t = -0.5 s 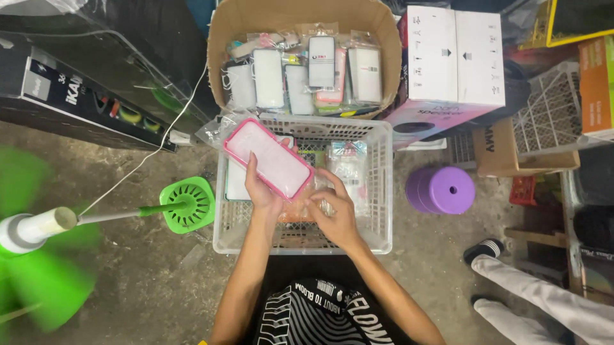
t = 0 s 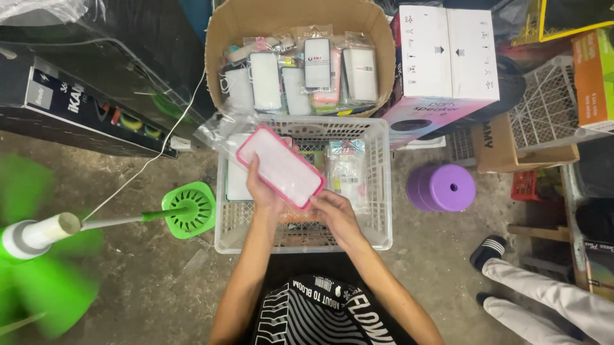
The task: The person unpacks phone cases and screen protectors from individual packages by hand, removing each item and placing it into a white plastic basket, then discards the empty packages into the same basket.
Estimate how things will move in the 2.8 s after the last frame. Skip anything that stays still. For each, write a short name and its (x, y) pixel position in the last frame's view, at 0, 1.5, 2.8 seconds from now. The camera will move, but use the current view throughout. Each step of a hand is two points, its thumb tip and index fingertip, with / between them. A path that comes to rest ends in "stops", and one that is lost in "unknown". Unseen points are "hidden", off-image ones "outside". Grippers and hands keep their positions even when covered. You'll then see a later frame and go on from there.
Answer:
clear plastic package: (251, 153) (179, 208) (346, 175)
left hand: (254, 154)/(277, 137) (180, 216)/(190, 188) (331, 193)/(329, 168)
right hand: (315, 199)/(310, 200) (280, 177)/(289, 165) (352, 218)/(369, 192)

